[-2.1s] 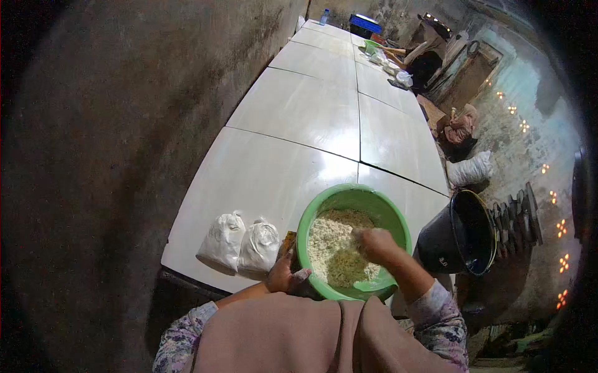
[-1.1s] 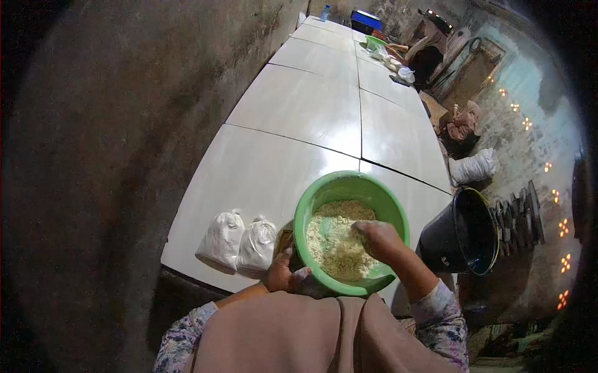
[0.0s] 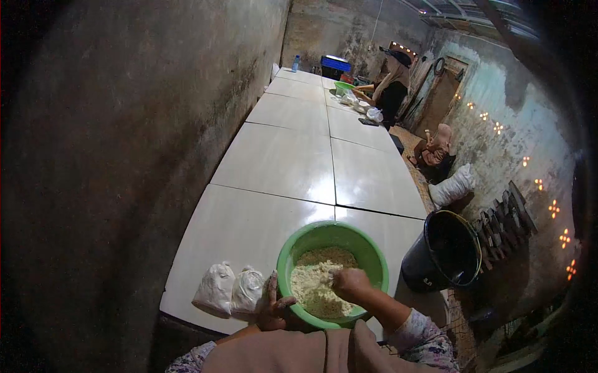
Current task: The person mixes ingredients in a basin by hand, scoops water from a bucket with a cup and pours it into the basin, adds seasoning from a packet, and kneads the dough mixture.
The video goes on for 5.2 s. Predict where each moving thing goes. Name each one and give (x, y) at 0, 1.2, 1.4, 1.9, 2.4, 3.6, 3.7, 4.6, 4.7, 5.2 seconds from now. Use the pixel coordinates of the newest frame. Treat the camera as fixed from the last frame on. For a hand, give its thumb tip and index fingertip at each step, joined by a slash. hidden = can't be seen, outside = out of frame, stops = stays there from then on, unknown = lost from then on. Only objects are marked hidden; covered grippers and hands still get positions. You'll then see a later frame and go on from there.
crumbly flour dough mixture: (322, 282) (328, 285) (325, 286) (329, 282) (337, 285) (345, 279) (343, 279) (333, 274) stops
left hand: (297, 313)/(295, 295) (296, 313)/(295, 298) (296, 315)/(295, 297) (297, 316)/(291, 295) (289, 291)/(288, 273) (317, 235)/(339, 252) (309, 234)/(325, 247) (329, 277)/(320, 265) (322, 281)/(317, 264) (322, 282)/(318, 275)
right hand: (336, 283)/(330, 273) (340, 267)/(338, 252) (324, 284)/(321, 255) (343, 287)/(340, 276) (347, 281)/(345, 260) (326, 270)/(324, 253) (325, 275)/(322, 257) (340, 280)/(343, 279) (343, 284)/(339, 279) (339, 281)/(347, 284)

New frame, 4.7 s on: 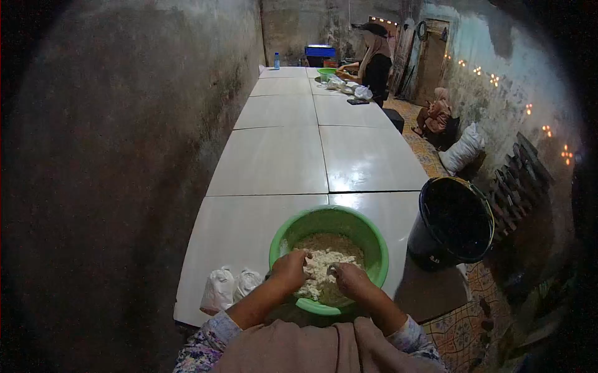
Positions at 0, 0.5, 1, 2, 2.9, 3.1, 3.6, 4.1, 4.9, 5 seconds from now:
crumbly flour dough mixture: (326, 265) (325, 267) (324, 267) (323, 266) (325, 267) (323, 267) (322, 278) stops
left hand: (314, 274)/(306, 257) (312, 275)/(308, 268) (310, 278)/(313, 271) (315, 273)/(309, 272) (311, 272)/(308, 267) (292, 256)/(288, 244) (279, 268)/(284, 261) (283, 268)/(282, 256) stops
right hand: (336, 274)/(332, 269) (331, 271)/(342, 273) (334, 271)/(337, 269) (340, 268)/(335, 248) (332, 278)/(325, 273) (339, 270)/(336, 268) (343, 257)/(331, 246) (450, 206)/(450, 199) (451, 215)/(458, 217) (451, 215)/(456, 215)

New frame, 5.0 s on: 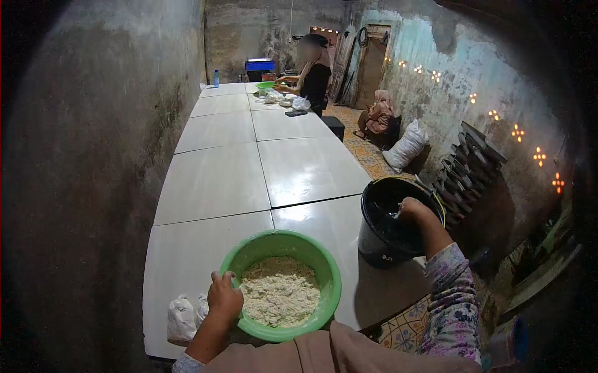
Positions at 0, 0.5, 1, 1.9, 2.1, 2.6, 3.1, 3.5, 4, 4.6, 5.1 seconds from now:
clear plastic measuring cup: (392, 217) (398, 211) (398, 209) (396, 202) (392, 207) (313, 273) (285, 291) (292, 276) (291, 279) (394, 217) (366, 218)
left hand: (234, 289)/(231, 275) (233, 289)/(231, 275) (235, 289)/(231, 276) (235, 289)/(231, 277) (234, 287)/(231, 276) (234, 288)/(230, 275) (233, 286)/(230, 280) (232, 287)/(231, 280) (233, 286)/(231, 280) (230, 288)/(220, 261) (231, 289)/(221, 262)
right hand: (398, 212)/(403, 211) (414, 195)/(412, 193) (417, 195)/(415, 198) (418, 182)/(416, 178) (416, 179)/(413, 176) (333, 233)/(329, 230) (286, 259)/(281, 257) (293, 246)/(288, 243) (301, 243)/(294, 242) (419, 201)/(414, 193) (279, 272)/(290, 256)

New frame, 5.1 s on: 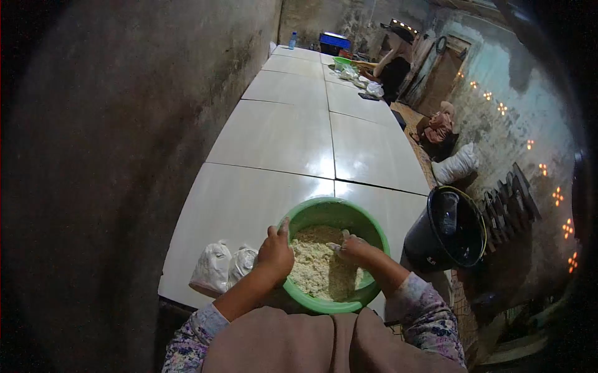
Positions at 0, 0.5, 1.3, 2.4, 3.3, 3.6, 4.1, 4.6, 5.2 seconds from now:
left hand: (285, 247)/(283, 217) (287, 248)/(287, 219) (287, 249)/(290, 220) (287, 249)/(294, 222) (288, 248)/(295, 218) stops
right hand: (333, 243)/(345, 230) (331, 268)/(329, 249) (337, 260)/(333, 245) (329, 278)/(320, 260) (322, 270)/(315, 262) (343, 245)/(343, 233) (327, 288)/(309, 276) (340, 261)/(341, 246) (354, 263)/(350, 242)

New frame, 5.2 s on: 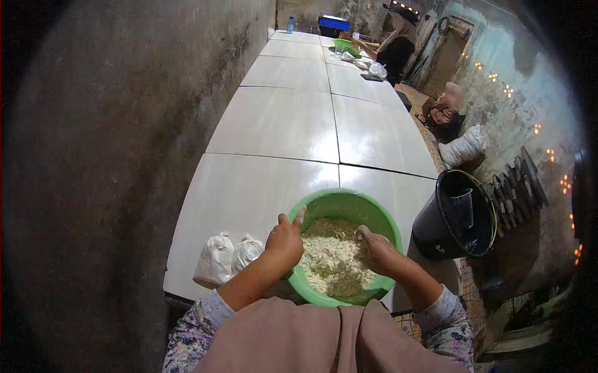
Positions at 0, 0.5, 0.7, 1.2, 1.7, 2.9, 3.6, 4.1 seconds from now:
right hand: (361, 252)/(356, 230) (337, 259)/(328, 242) (314, 271)/(304, 255) (329, 251)/(317, 229) (345, 246)/(345, 244) (336, 267)/(324, 257) (327, 266)/(313, 257) (315, 256)/(309, 242)

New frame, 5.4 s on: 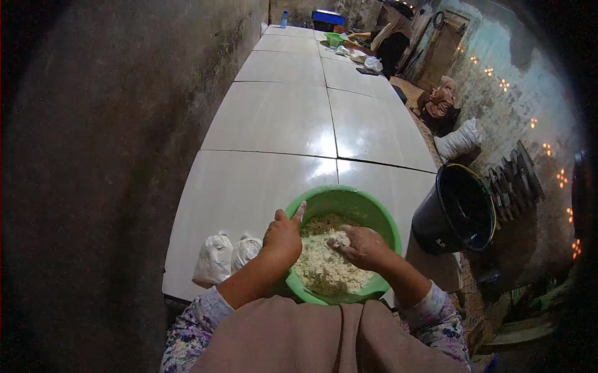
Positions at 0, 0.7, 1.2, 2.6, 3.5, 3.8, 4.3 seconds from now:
right hand: (337, 250)/(343, 230) (347, 239)/(350, 235) (324, 273)/(306, 254) (349, 250)/(345, 233) (343, 242)/(350, 224) (345, 279)/(338, 258) (341, 255)/(343, 242)

